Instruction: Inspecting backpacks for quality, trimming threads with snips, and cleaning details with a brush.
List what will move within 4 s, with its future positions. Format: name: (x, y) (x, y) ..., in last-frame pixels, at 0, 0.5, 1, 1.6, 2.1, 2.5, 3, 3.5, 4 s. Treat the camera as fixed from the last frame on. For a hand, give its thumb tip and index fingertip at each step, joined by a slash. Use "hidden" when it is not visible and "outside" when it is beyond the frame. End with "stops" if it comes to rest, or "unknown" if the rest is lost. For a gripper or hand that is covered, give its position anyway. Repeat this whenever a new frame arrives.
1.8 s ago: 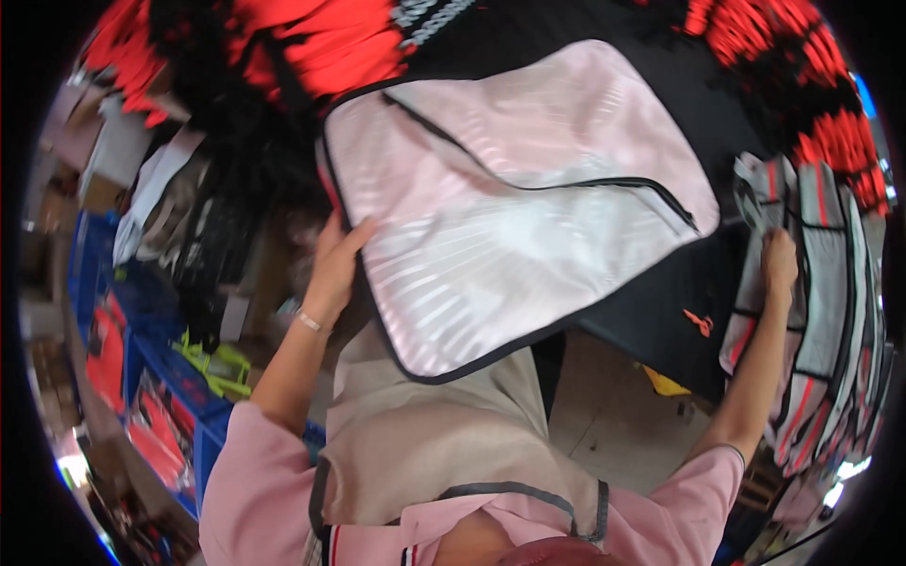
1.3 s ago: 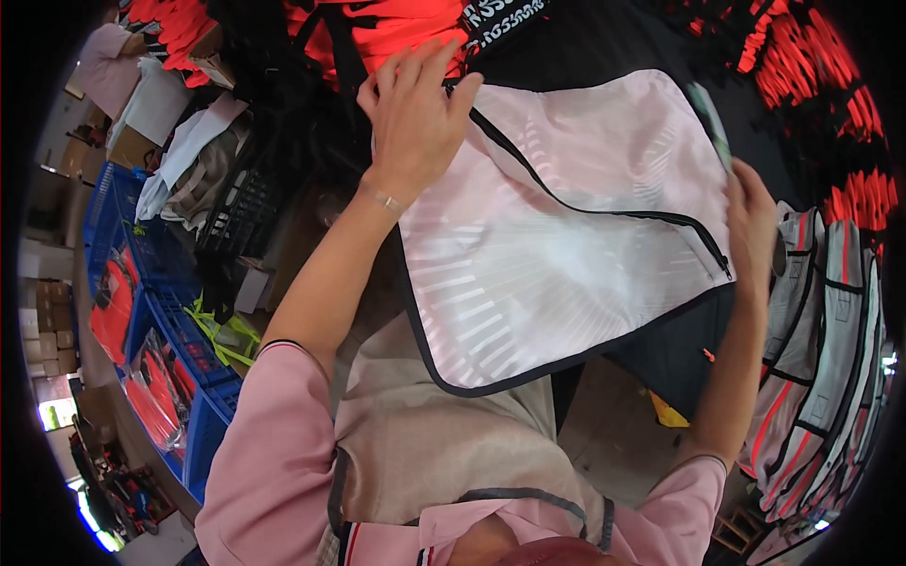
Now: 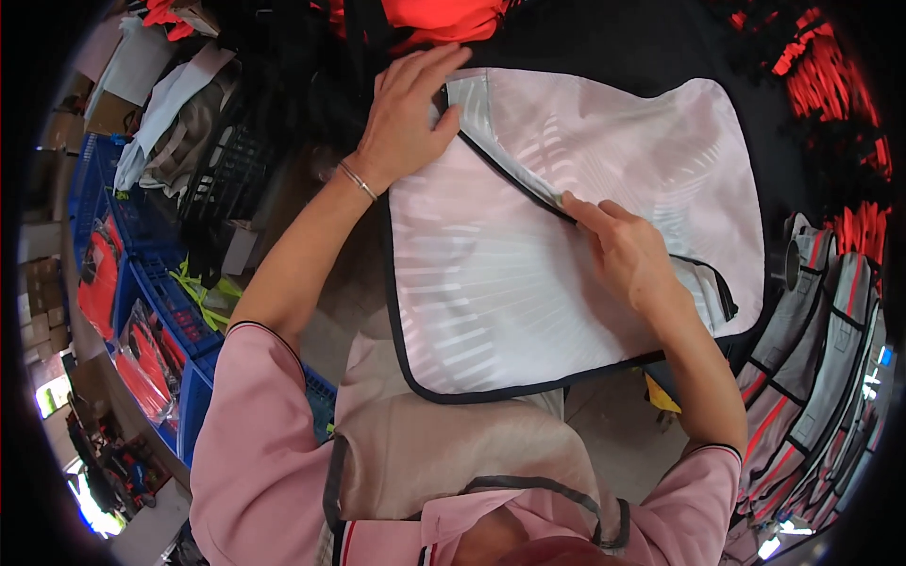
red Rossignol backpack with pale lining: (566, 226) (558, 239) (549, 243) (551, 247) (543, 245) (553, 245) (571, 248) (585, 251) (574, 257)
white and green toothbrush: (549, 191) (541, 192) (552, 199) (580, 217) (622, 234) (663, 260) (678, 287) (690, 323) (686, 342)
left hand: (452, 105)/(469, 59) (469, 218)/(499, 204) (454, 226)/(474, 223) (437, 223)/(464, 221) (421, 227)/(449, 222) (615, 275)/(653, 252) (620, 291)/(642, 286) (628, 337)/(666, 324) (612, 357)/(646, 367)
right hand: (591, 228)/(567, 193) (597, 239)/(567, 207) (610, 238)/(577, 207) (650, 248)/(614, 225) (673, 267)/(654, 247) (685, 291)/(670, 265) (701, 325)/(686, 296) (706, 358)/(697, 337) (688, 394)/(694, 362)

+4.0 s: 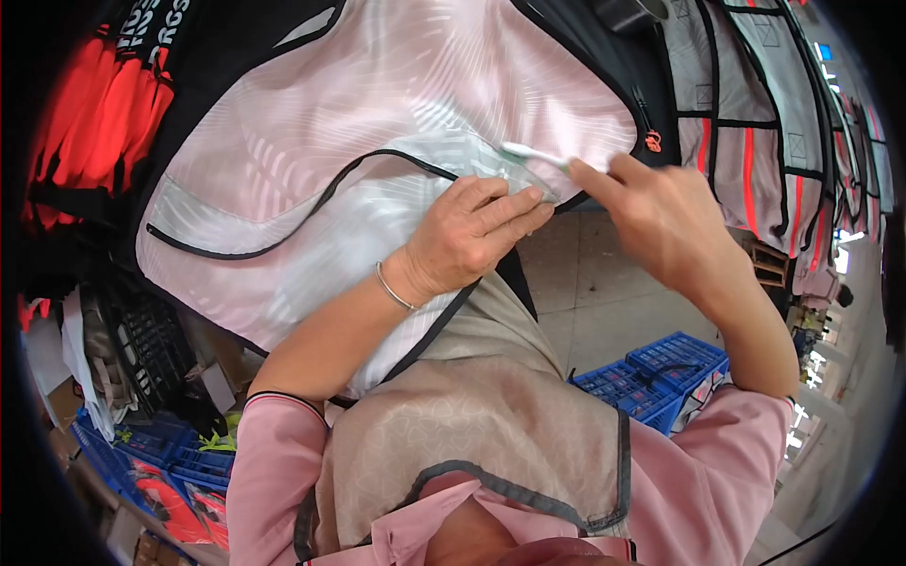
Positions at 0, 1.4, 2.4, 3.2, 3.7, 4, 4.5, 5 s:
red Rossignol backpack with pale lining: (375, 177) (365, 146) (376, 28) (500, 183) (367, 102) (395, 120) (386, 153) (300, 175)
white and green toothbrush: (545, 158) (625, 110) (653, 60) stops
left hand: (506, 227)/(545, 211) (473, 175)/(510, 157) (297, 69)/(304, 54) (539, 453)/(517, 419) unknown
right hand: (615, 206)/(592, 168) (642, 179)/(645, 145) (373, 225)/(356, 199) outside unknown

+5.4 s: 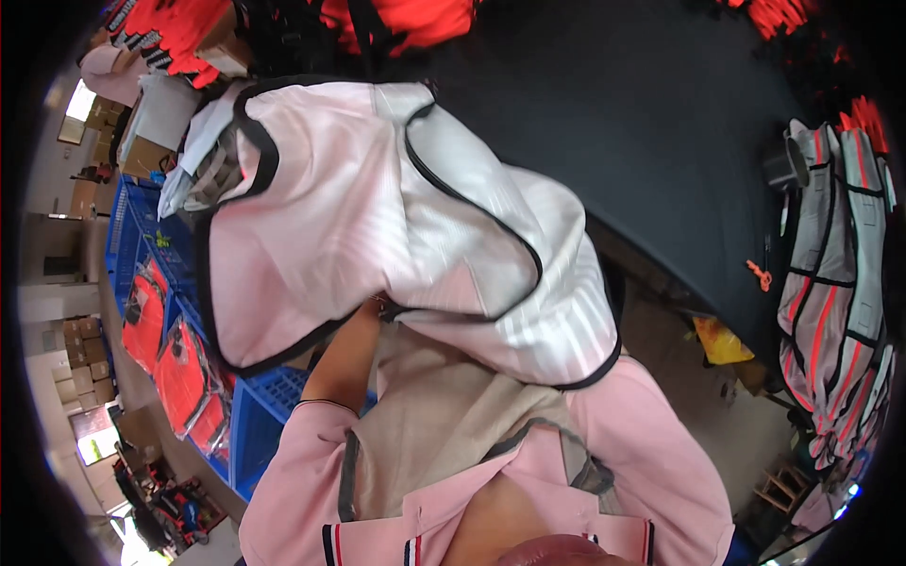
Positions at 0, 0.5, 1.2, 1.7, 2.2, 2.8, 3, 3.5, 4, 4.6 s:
red Rossignol backpack with pale lining: (418, 233) (430, 225) (421, 227) (388, 202) (411, 260) (424, 346) (442, 327) (534, 289) (564, 151) (599, 104)
left hand: (411, 287)/(416, 264) (480, 313)/(455, 258) (345, 208)/(337, 195) (323, 128)/(304, 148) (288, 140)/(292, 128) (512, 244)/(555, 180) (523, 186)/(527, 166) (316, 80)/(338, 88) (281, 123)/(292, 134) (651, 85)/outside
right hand: (460, 134)/(458, 114) (408, 183)/(404, 165) (369, 194)/(361, 177) (358, 216)/(352, 206) (519, 377)/(515, 364) (519, 446)/(528, 437) (554, 426)/(557, 421) (677, 408)/(679, 382) (767, 221)/(775, 172) (781, 109)/(773, 94)

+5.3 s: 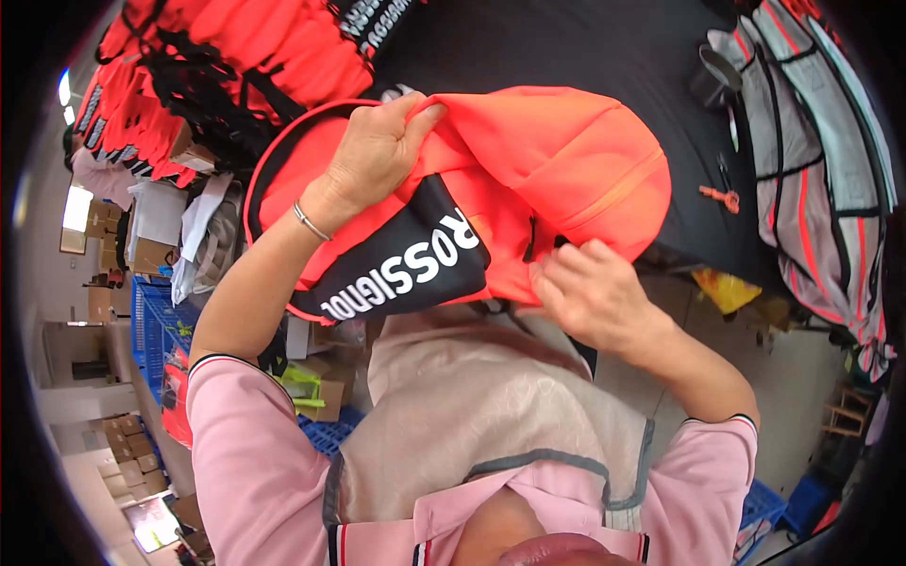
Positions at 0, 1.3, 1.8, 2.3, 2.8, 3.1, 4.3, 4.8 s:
red Rossignol backpack with pale lining: (467, 198) (458, 222) (480, 242) (471, 238) (475, 221) (448, 217) (423, 223) (431, 237)
left hand: (442, 107)/(420, 123) (544, 118)/(520, 103) (606, 113)/(658, 106) (570, 86)/(607, 78) (607, 133)/(599, 70) (529, 176)/(525, 99) (506, 119)/(445, 102) (521, 143)/(446, 126)
right hand: (559, 297)/(560, 286) (532, 201)/(535, 201) (555, 249)/(566, 251) (590, 264)/(605, 266) (550, 173)/(531, 185) (518, 159)/(509, 166) (480, 174)/(504, 161) (487, 226)/(519, 252)

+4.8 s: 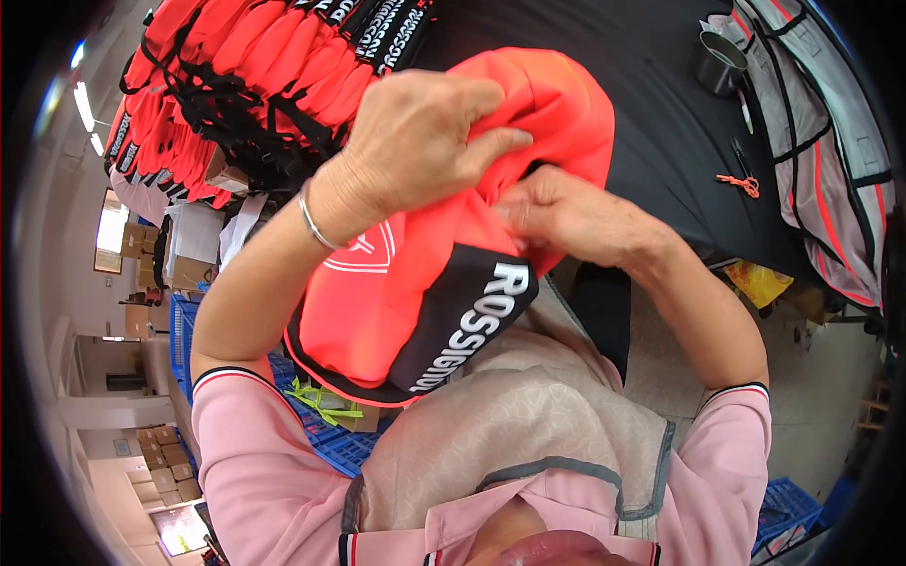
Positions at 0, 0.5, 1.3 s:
left hand: (523, 139)/(449, 129) (520, 157)/(448, 159) (480, 158)/(456, 98)
right hand: (501, 221)/(533, 245) (494, 204)/(492, 202) (532, 193)/(552, 218)

